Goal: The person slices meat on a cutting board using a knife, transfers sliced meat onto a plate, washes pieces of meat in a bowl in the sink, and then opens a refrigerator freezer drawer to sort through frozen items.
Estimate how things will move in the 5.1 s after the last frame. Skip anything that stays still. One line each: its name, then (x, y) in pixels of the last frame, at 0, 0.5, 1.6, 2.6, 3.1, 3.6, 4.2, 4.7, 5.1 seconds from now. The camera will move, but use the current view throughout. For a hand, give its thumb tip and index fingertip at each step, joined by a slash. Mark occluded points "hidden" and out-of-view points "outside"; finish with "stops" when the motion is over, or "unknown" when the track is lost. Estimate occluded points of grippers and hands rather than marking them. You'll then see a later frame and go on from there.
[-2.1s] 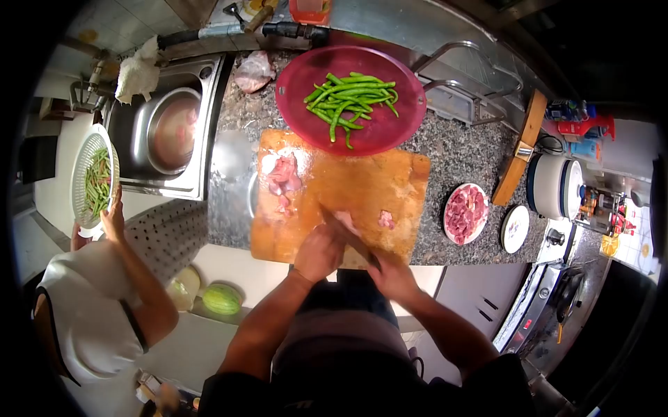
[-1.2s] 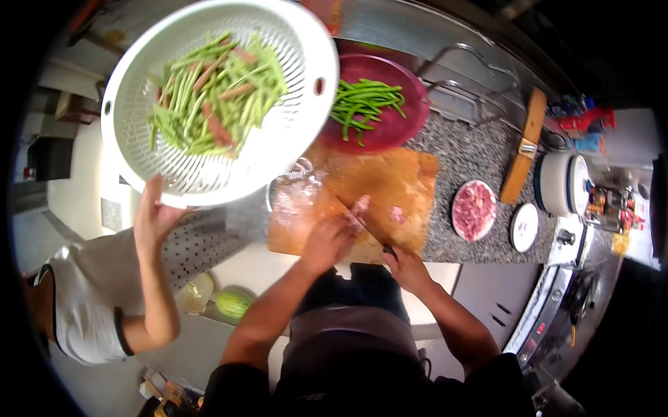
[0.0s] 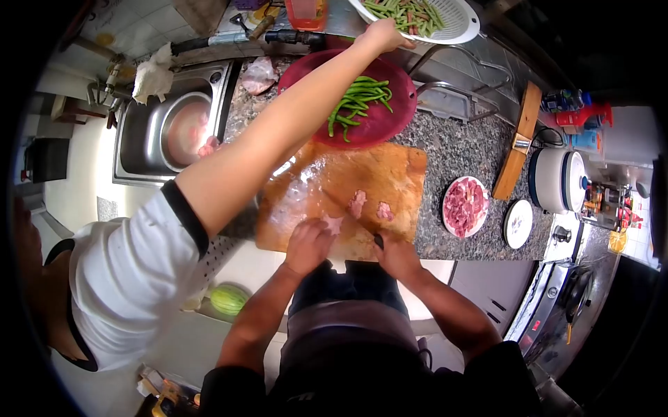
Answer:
kitchen cleaver: (351, 216) (333, 220) (320, 216) (294, 181) (339, 214) (339, 221) (411, 240) (375, 224) (440, 219)
small bunch of pink meat slices: (358, 203) (358, 203) (358, 203) (358, 203) (358, 203) (358, 203) (357, 202) (366, 208) (443, 206)
left hand: (331, 237)/(332, 230) (327, 243)/(332, 234) (325, 241)/(333, 234) (321, 242)/(324, 239) (319, 247)/(321, 242) (311, 241)/(314, 233) (351, 224)/(347, 201) (373, 209)/(365, 195) (457, 209)/(454, 197)
right hand: (372, 247)/(378, 237) (350, 256)/(358, 246) (343, 262)/(350, 255) (320, 213)/(326, 200) (350, 252)/(357, 248) (355, 257)/(363, 250) (403, 265)/(406, 270) (372, 258)/(373, 261) (430, 260)/(427, 257)

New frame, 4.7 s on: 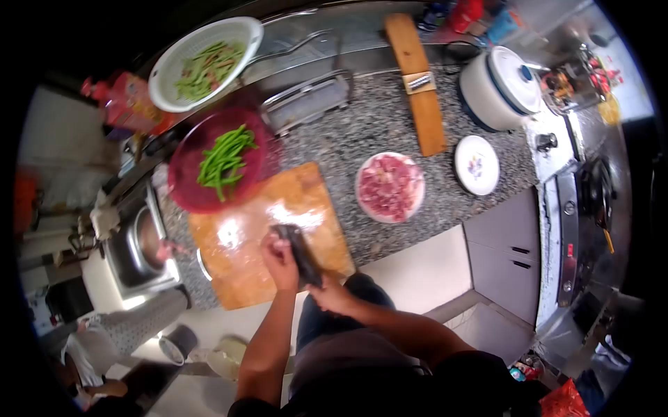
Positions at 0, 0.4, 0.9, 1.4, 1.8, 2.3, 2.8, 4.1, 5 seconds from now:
kitchen cleaver: (299, 253) (356, 219) (448, 216) (374, 237) (273, 247) (238, 277) (265, 294) (262, 290) (254, 288)
small bunch of pink meat slices: (280, 244) (343, 208) (394, 174) hidden hidden hidden hidden hidden hidden
left hand: (286, 242)/(274, 234) (353, 204)/(344, 193) (369, 169)/(369, 161) (190, 282)/(185, 277) (153, 251)/(147, 244) (172, 233)/(168, 220) (155, 237)/(154, 233) (171, 243)/(171, 240) (175, 245)/(176, 245)
right hand: (309, 285)/(315, 286) (360, 266)/(364, 262) (443, 248)/(443, 251) (383, 274)/(388, 269) (270, 285)/(274, 287) (233, 306)/(232, 310) (249, 321)/(256, 323) (251, 319)/(257, 318) (242, 317)/(250, 316)

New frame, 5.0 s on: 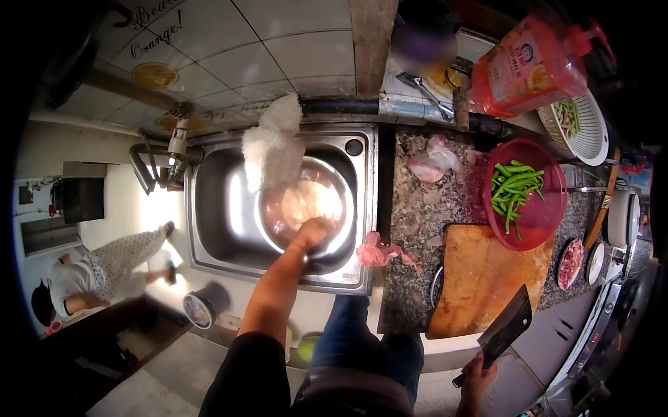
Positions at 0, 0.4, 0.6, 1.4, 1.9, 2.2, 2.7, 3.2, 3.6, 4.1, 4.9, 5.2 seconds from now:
kitchen cleaver: (506, 327) (505, 333) (499, 333) (501, 331) (493, 331) (493, 330) (493, 331) (493, 331) (490, 331) (501, 329) (531, 328) (524, 324)
round pale pink meat chunk: hidden hidden hidden hidden hidden hidden hidden hidden hidden (299, 203) (475, 276) (475, 276)
left hand: (332, 227)/(331, 227) (321, 214)/(321, 215) (312, 185)/(321, 190) (326, 222)/(324, 217) (307, 212)/(304, 214) (319, 216)/(320, 223) (325, 234)/(324, 236) (306, 214)/(309, 212) (318, 188)/(323, 187) (300, 189)/(306, 186) (447, 297)/(451, 283) (284, 217)/(285, 215)
right hand: (479, 353)/(481, 351) (480, 357)/(481, 358) (476, 357)/(477, 356) (476, 356)/(478, 356) (469, 357)/(470, 355) (468, 356)/(470, 353) (468, 357)/(471, 353) (469, 357)/(471, 352) (466, 356)/(468, 354) (476, 355)/(477, 353) (511, 352)/(512, 348) (503, 350)/(504, 347)

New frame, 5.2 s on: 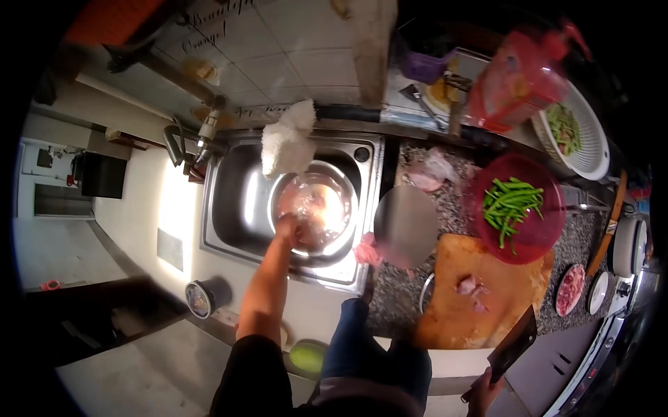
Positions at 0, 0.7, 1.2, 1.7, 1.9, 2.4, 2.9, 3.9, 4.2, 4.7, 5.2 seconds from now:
kitchen cleaver: (514, 344) (491, 349) (471, 328) (499, 319) (490, 327) (488, 331) (488, 336) (452, 323) (473, 326) (463, 330) (477, 319)
dark pink meat piece: hidden hidden (369, 254) (464, 319) (471, 322) (472, 327) hidden hidden (466, 323) stops
left hand: (294, 213)/(296, 213) (311, 186)/(314, 190) (375, 246)/(373, 241) (453, 330)/(463, 317) (461, 334)/(471, 323) (464, 338)/(478, 328) (467, 340)/(472, 332) stops
right hand: (489, 368)/(491, 365) (466, 373)/(468, 373) (475, 360)/(479, 352) (506, 350)/(508, 341) (498, 355)/(502, 345) (491, 360)/(496, 349) (503, 355)/(503, 340) (482, 340)/(480, 325) (496, 342)/(493, 329) (492, 348)/(492, 333) (495, 339)/(493, 324)

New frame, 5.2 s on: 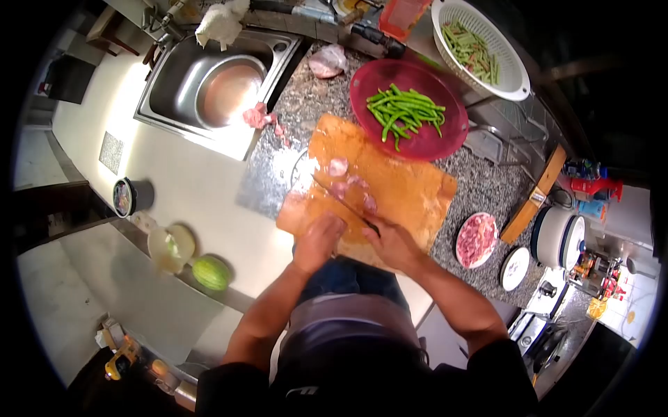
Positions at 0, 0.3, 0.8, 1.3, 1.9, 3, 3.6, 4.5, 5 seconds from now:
kitchen cleaver: (343, 201) (341, 226) (352, 235) (334, 218) (348, 234) (325, 218) (338, 231) (328, 223) (326, 226)
dark pink meat piece: (336, 214) (335, 215) (333, 216) (333, 218) (333, 221) (336, 216) (354, 208) stops
left hand: (337, 233)/(341, 223) (337, 235)/(339, 225) (332, 234)/(338, 222) (333, 238)/(336, 226) (329, 236)/(332, 226) stops
right hand: (363, 232)/(364, 217) (366, 254)/(371, 245) (366, 255)/(370, 241) (358, 242)/(361, 230) (362, 255)/(367, 246) (347, 242)/(351, 230) (359, 254)/(364, 247) (354, 251)/(358, 242) (351, 253)/(358, 240)

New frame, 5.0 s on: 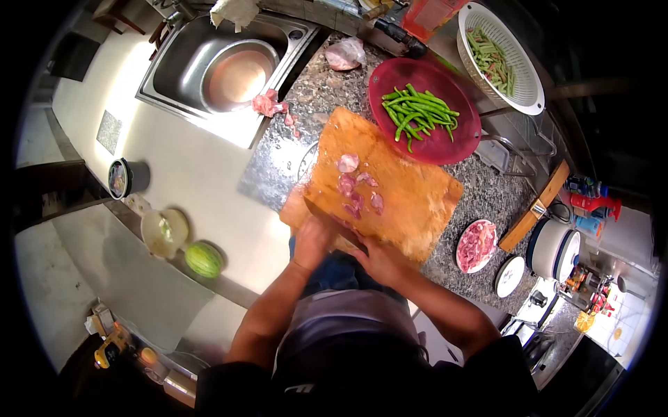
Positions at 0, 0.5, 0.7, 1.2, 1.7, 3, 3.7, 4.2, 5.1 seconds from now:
kitchen cleaver: (333, 223) (365, 198) (346, 220) (327, 200) (347, 234) (357, 221) (344, 216) (341, 185) (339, 199)
round pale pink meat chunk: (348, 163) (348, 163) (348, 163) (348, 163) (348, 163) (333, 206) stops
left hand: (330, 234)/(334, 225) (327, 236)/(336, 227) (324, 233)/(330, 225) (339, 237)/(341, 232) (310, 176)/(311, 167) (323, 216)/(333, 210) (327, 217)/(335, 205) (327, 218)/(336, 208) (329, 222)/(333, 212)
right hand: (356, 252)/(364, 239) (380, 230)/(381, 220) (375, 252)/(379, 243) (345, 227)/(354, 220) (375, 259)/(382, 251) (361, 256)/(368, 257) (361, 247)/(371, 232) (355, 215)/(360, 200) (357, 228)/(362, 215)

